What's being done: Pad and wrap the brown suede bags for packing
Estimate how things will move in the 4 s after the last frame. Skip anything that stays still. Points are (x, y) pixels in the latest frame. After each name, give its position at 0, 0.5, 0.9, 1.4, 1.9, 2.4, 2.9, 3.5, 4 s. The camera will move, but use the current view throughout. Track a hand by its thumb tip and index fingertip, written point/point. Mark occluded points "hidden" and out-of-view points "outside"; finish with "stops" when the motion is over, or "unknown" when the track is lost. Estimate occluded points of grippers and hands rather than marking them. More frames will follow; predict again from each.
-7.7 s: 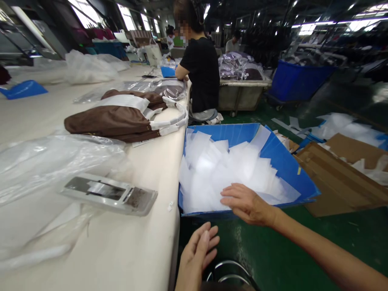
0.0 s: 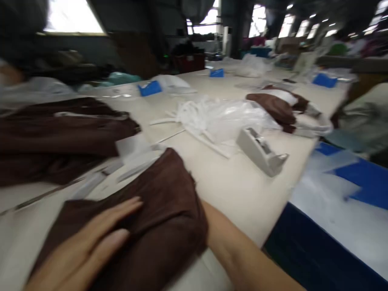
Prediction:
brown suede bag: hidden (115, 255) (152, 220) (152, 230) (142, 235) (151, 225) (148, 223) (154, 222) (151, 223)

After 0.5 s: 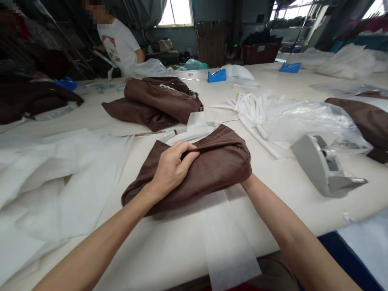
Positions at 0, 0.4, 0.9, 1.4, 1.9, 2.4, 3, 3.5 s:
brown suede bag: (197, 172) (209, 169) (209, 175) (205, 173) (207, 172) (207, 170) (210, 172) (207, 171)
left hand: (196, 151)/(196, 154) (222, 156)/(223, 158) (151, 191)/(156, 180) (194, 209)/(194, 185) (197, 208)/(192, 179) (191, 193)/(186, 181) (201, 182)/(200, 172) (195, 179)/(195, 174)

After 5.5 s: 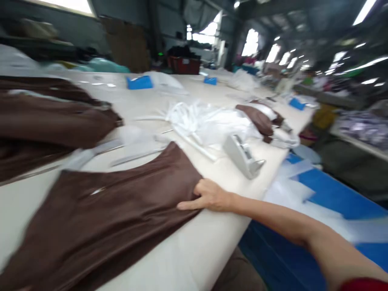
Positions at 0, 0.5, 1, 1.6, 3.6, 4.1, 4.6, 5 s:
brown suede bag: (106, 222) (116, 211) (124, 202) (118, 220) (118, 220) (118, 220) (118, 220) (115, 208)

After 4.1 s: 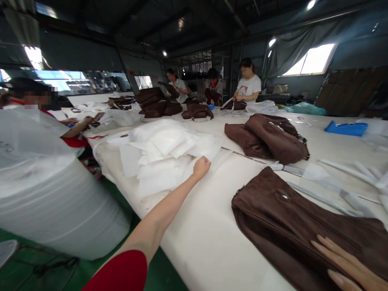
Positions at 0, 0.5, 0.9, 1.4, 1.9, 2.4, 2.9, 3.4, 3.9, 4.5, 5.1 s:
brown suede bag: (303, 234) (303, 234) (308, 215) (308, 211) (302, 210) (310, 217) (315, 225) (311, 224) (309, 223) (306, 229) (296, 227)
wide white foam sheet: (206, 154) outside (320, 283) (331, 280) (308, 255) (320, 263) (330, 281) outside (340, 285) (331, 258) (331, 258)
white foam rod: outside outside outside outside outside outside (320, 277) (309, 258) hidden hidden hidden
left hand: (211, 160)/(208, 159) (285, 284)/(285, 290) (287, 286)/outside (298, 260)/(310, 256) (281, 215)/(283, 219) (283, 218)/(284, 219) (285, 224)/(287, 225) (282, 237)/(285, 232) (279, 230)/(280, 238) (308, 268)/(323, 261) (294, 264)/(317, 263)

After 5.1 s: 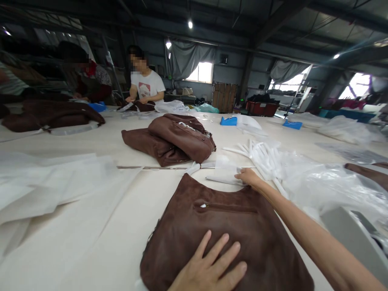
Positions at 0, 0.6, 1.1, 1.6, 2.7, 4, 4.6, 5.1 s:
long white foam strip: (227, 166) (227, 171) (230, 223) (235, 219) (239, 213) outside outside outside
left hand: (230, 287)/(244, 268) (231, 287)/(244, 269) outside/(246, 269) (220, 234)/(224, 233) (221, 236)/(236, 218) outside/(242, 259) outside/(243, 267) outside/(244, 269)
right hand: (233, 168)/(235, 170) (229, 170)/(226, 175) (240, 244)/(225, 225) (248, 239)/(226, 223) unknown

